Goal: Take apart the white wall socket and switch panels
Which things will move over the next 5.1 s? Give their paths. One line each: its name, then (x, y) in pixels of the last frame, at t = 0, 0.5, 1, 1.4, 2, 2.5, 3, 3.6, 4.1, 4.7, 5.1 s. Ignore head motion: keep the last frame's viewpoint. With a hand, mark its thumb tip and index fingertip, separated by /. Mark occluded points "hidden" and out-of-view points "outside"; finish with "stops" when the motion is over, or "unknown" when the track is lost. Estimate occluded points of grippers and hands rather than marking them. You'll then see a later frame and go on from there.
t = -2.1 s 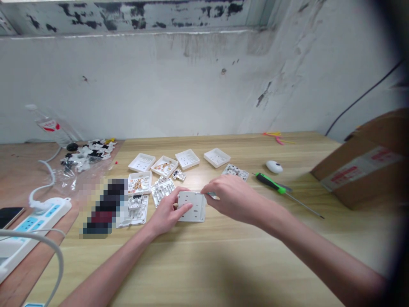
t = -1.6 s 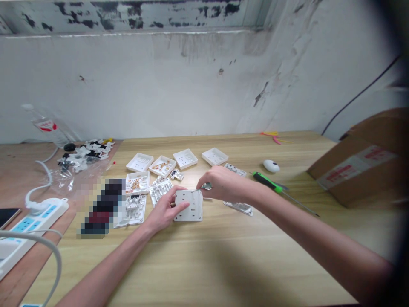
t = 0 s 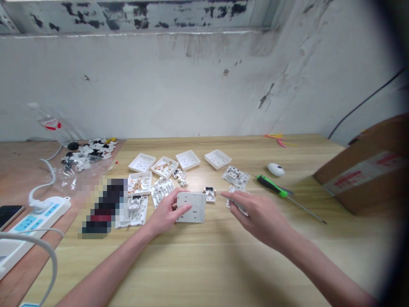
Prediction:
white wall socket panel: (191, 207) (204, 240) (202, 234) stops
teal tester screwdriver: (239, 206) (226, 214) (234, 223) stops
small white and black switch module: (210, 194) (210, 194) (210, 194) (211, 195) (207, 198) (206, 201) (203, 198) (201, 204) (211, 192) (213, 182) (213, 182)
left hand: (191, 205)/(190, 195) (193, 237)/(205, 233) (201, 231)/(201, 212) (216, 203)/(215, 186) (212, 208)/(212, 193) (209, 211)/(210, 194) (204, 207)/(205, 195) (197, 214)/(199, 205) (191, 204)/(194, 202) (204, 196)/(204, 196) (197, 193)/(197, 194)
right hand: (231, 203)/(220, 194) (233, 228)/(224, 220) (231, 192)/(226, 187) (287, 206)/(282, 200) (241, 209)/(234, 203) (216, 208)/(213, 194) (203, 214)/(206, 193) (200, 214)/(200, 196) (212, 201)/(211, 184) (217, 182)/(220, 170) (272, 189)/(275, 184)

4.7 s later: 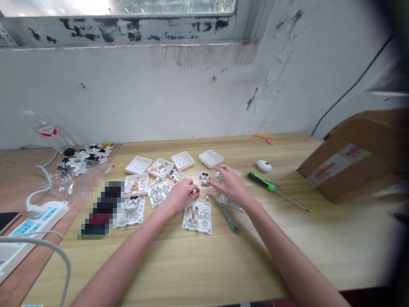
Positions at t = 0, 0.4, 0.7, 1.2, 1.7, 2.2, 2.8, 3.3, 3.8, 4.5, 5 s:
green and black screwdriver: (271, 187) (270, 186) (264, 182) (259, 169) (239, 166) (229, 183) (214, 195) (214, 194) (215, 194) (209, 196) (207, 197)
white switch panel base: (231, 202) (231, 202) (231, 202) (231, 202) (231, 202) (260, 200) (269, 210) stops
left hand: (199, 193)/(199, 194) (192, 190)/(192, 192) (181, 196)/(185, 194) (186, 206)/(186, 205) (194, 213)/(191, 210) (189, 210)/(191, 209) (187, 208)/(191, 208) (190, 209)/(195, 208) (192, 211)/(193, 211) (180, 201)/(183, 200) (176, 198)/(178, 195)
right hand: (210, 180)/(213, 169) (261, 184)/(264, 180) (257, 183)/(258, 180) (254, 171)/(252, 156) (237, 161)/(238, 148) (218, 186)/(217, 183) (209, 199)/(215, 199) (210, 196)/(214, 199) (210, 197)/(212, 198) (206, 197)/(212, 200) (205, 197)/(207, 199)

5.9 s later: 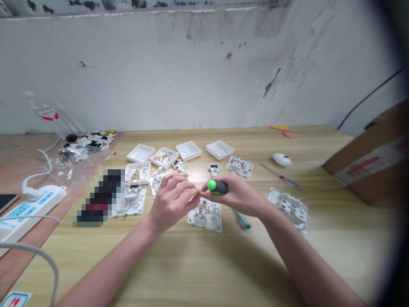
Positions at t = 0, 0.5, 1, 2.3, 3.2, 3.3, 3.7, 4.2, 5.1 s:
green and black screwdriver: (219, 188) (222, 191) (216, 203) (243, 181) (232, 183) (231, 179) (229, 177) (227, 178) (230, 179)
left hand: (199, 194)/(199, 194) (199, 196)/(198, 186) (194, 202)/(196, 202) (208, 207)/(209, 207) (212, 227)/(210, 208) (212, 227)/(210, 208) (212, 226)/(211, 207) (212, 226)/(212, 207) (220, 200)/(220, 204)
right hand: (202, 196)/(206, 199) (210, 197)/(214, 199) (211, 206)/(217, 210) (240, 170)/(247, 160) (229, 182)/(228, 182) (227, 178)/(230, 179) (224, 176)/(229, 177) (221, 179)/(223, 180) (212, 170)/(211, 166)

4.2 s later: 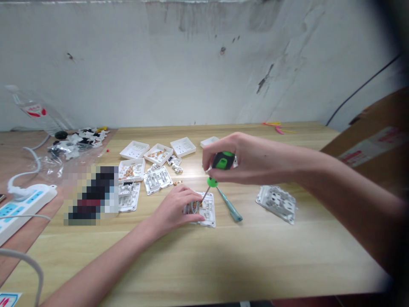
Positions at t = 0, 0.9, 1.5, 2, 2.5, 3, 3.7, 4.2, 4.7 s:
green and black screwdriver: (217, 171) (221, 172) (215, 173) (212, 175) (209, 173) (208, 173) (207, 174) (216, 167) (241, 154)
left hand: (206, 219)/(205, 201) (212, 194)/(213, 198) (214, 198)/(205, 193) (212, 201)/(211, 191) (208, 200)/(213, 195) (207, 199)/(210, 198) (213, 201)/(205, 197) (202, 198)/(201, 198) (190, 164)/(188, 166)
right hand: (212, 173)/(213, 174) (203, 164)/(202, 160) (196, 158)/(197, 160) (196, 160)/(195, 162) (192, 158)/(192, 162) (190, 159)/(191, 161) (190, 161)/(188, 159) (205, 146)/(207, 149) (238, 128)/(241, 133)

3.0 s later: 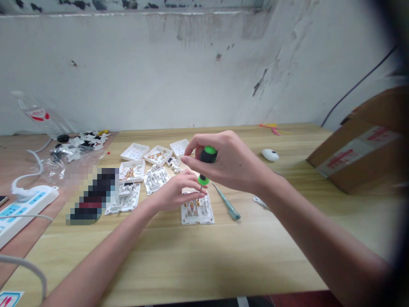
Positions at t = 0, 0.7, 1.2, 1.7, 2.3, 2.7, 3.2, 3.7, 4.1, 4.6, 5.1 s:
green and black screwdriver: (205, 170) (204, 171) (213, 164) (236, 152) (236, 174) (231, 177) (223, 180) (212, 181) (210, 173) (205, 173) (204, 173)
left hand: (205, 197)/(208, 196) (211, 200)/(204, 196) (201, 197)/(200, 197) (188, 165)/(188, 167) (184, 183)/(185, 179) (200, 216)/(200, 201) (199, 213)/(198, 202) (197, 212)/(199, 204) (206, 194)/(203, 196) (208, 198)/(202, 192) (203, 195)/(206, 189)
right hand: (188, 157)/(189, 160) (188, 159)/(187, 158) (202, 145)/(204, 148) (233, 128)/(236, 133) (240, 160)/(245, 156) (234, 166)/(238, 161) (218, 174)/(221, 174) (210, 182)/(201, 178) (198, 164)/(194, 161) (192, 163)/(189, 164) (189, 160)/(186, 164)

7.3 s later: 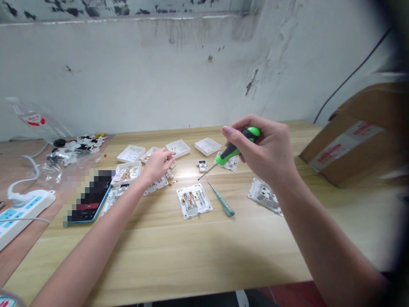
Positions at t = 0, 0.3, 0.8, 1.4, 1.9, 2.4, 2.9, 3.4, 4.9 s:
green and black screwdriver: (228, 153) (221, 168) (206, 173) (194, 171) (189, 169) (187, 164) (179, 165) (180, 165) (180, 161)
left hand: (175, 158)/(177, 154) (186, 212)/(186, 193) (187, 212)/(187, 197) (186, 211)/(186, 196) (186, 210)/(185, 196) (189, 187)/(185, 188) (192, 189)/(187, 186) (188, 191)/(182, 187) (186, 191)/(191, 185)
right hand: (225, 128)/(229, 135) (220, 143)/(226, 154) (205, 151)/(211, 161) (187, 153)/(195, 161) (184, 170)/(184, 170) (172, 153)/(172, 153) (163, 151)/(164, 153) (164, 152)/(164, 154) (162, 150)/(166, 148)

